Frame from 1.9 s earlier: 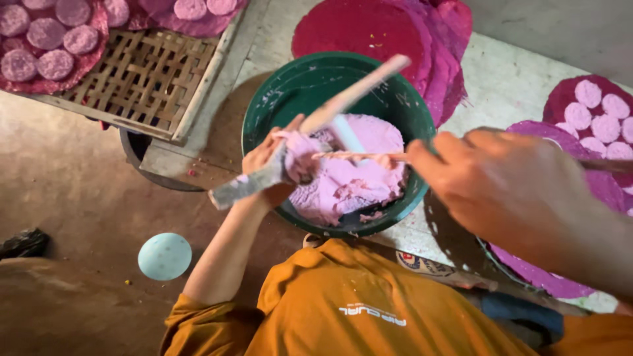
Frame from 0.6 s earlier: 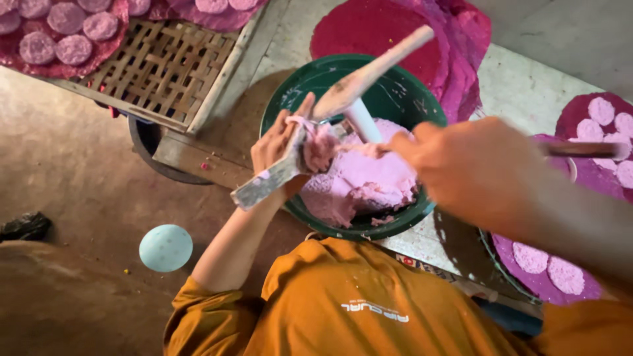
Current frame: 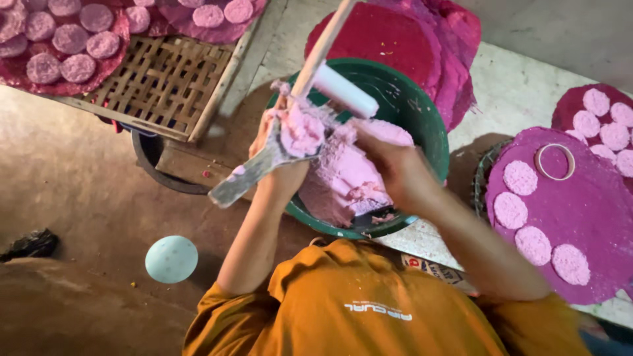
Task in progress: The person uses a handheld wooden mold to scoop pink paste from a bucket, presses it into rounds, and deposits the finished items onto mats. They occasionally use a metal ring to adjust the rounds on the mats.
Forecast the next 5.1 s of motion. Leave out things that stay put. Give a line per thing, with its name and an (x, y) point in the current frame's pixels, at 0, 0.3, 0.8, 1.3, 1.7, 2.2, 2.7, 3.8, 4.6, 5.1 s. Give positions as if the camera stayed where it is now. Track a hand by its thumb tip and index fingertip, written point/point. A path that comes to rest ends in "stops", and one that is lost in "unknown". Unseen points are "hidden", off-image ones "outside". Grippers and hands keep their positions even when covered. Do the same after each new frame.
wooden dough press: (295, 129) (284, 117) (300, 114) (263, 101) (438, 198) (549, 283) outside outside (554, 183) (557, 187)
wooden scooping stick: (381, 159) (370, 161) (373, 160) (353, 172) (368, 177) (386, 184) stops
pale shaping ring: (556, 162) (556, 162) (556, 162) (556, 162) (556, 162) (556, 162) (556, 162) (507, 201) (553, 201) (553, 201)
round purple mat: (564, 213) (564, 213) (564, 213) (564, 213) (564, 213) (564, 213) (544, 219) (567, 210) stops
left hand: (303, 129)/(281, 97) (295, 118)/(269, 73) (290, 113)/(281, 80) (286, 135)/(284, 109) (416, 227)/(432, 192) (533, 305)/(546, 278) (501, 159)/(496, 138) (494, 219)/(499, 207) (498, 125)/(511, 129) (494, 132)/(507, 137)
right hand: (377, 168)/(363, 132) (377, 181)/(369, 161) (375, 174)/(368, 151) (386, 188)/(368, 160) (483, 189)/(496, 142) (578, 317)/(618, 290) (626, 346)/(600, 295) outside/(610, 278) (604, 204)/(574, 242) (596, 205)/(587, 243)

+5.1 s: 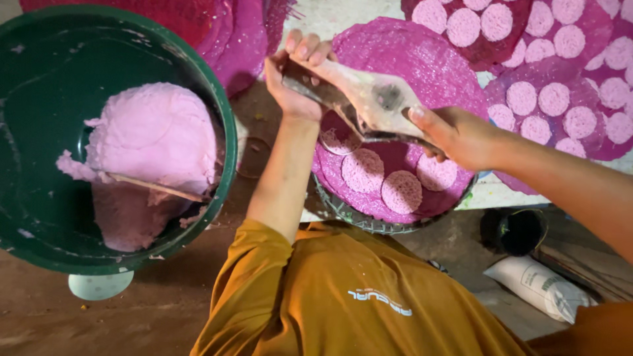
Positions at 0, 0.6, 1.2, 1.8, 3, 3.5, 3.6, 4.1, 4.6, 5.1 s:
wooden dough press: (368, 101) (368, 103) (361, 85) (527, 135) (428, 115) (429, 109) (421, 103) (464, 116) (561, 181) (570, 196)
pale shaping ring: (340, 135) (340, 135) (340, 135) (359, 133) (416, 143) (416, 143) (416, 143) (416, 143) (422, 147) (420, 147)
left hand: (272, 51)/(289, 52) (273, 37)/(293, 42) (270, 9)/(295, 12) (353, 160)/(362, 82) (342, 44)/(370, 66) (354, 45)/(372, 67) (344, 37)/(365, 60) (388, 69)/(420, 77) (411, 154)/(420, 149) (401, 164)/(425, 152)
right hand: (411, 111)/(423, 151) (411, 112)/(417, 154) (404, 103)/(406, 133) (566, 199)/(492, 169) (467, 132)/(466, 166) (468, 126)/(466, 136) (458, 124)/(457, 132) (516, 142)/(506, 173) (572, 235)/(511, 221) (571, 247)/(519, 221)

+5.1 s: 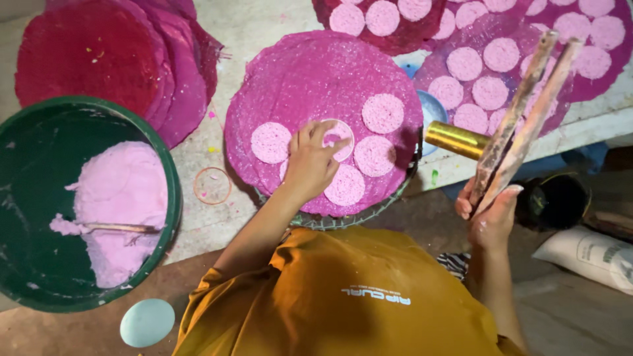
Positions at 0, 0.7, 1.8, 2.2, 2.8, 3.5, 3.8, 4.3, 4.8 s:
wooden dough press: (509, 138) (260, 117) outside outside (38, 276) outside (20, 279) outside outside
pale shaping ring: (334, 140) hidden (256, 163) stops
left hand: (334, 160)/(351, 143) (208, 229)/(202, 202) outside/(91, 351) outside/(30, 318) (62, 309)/(49, 276) (30, 308)/outside (47, 297)/(11, 276) (14, 285)/outside (16, 283)/outside
right hand: (526, 188)/(476, 179) (277, 203)/(276, 197) outside (49, 256)/(39, 264) (2, 185)/outside (38, 205)/(16, 188) outside (118, 219)/(115, 203) (125, 241)/(123, 231)

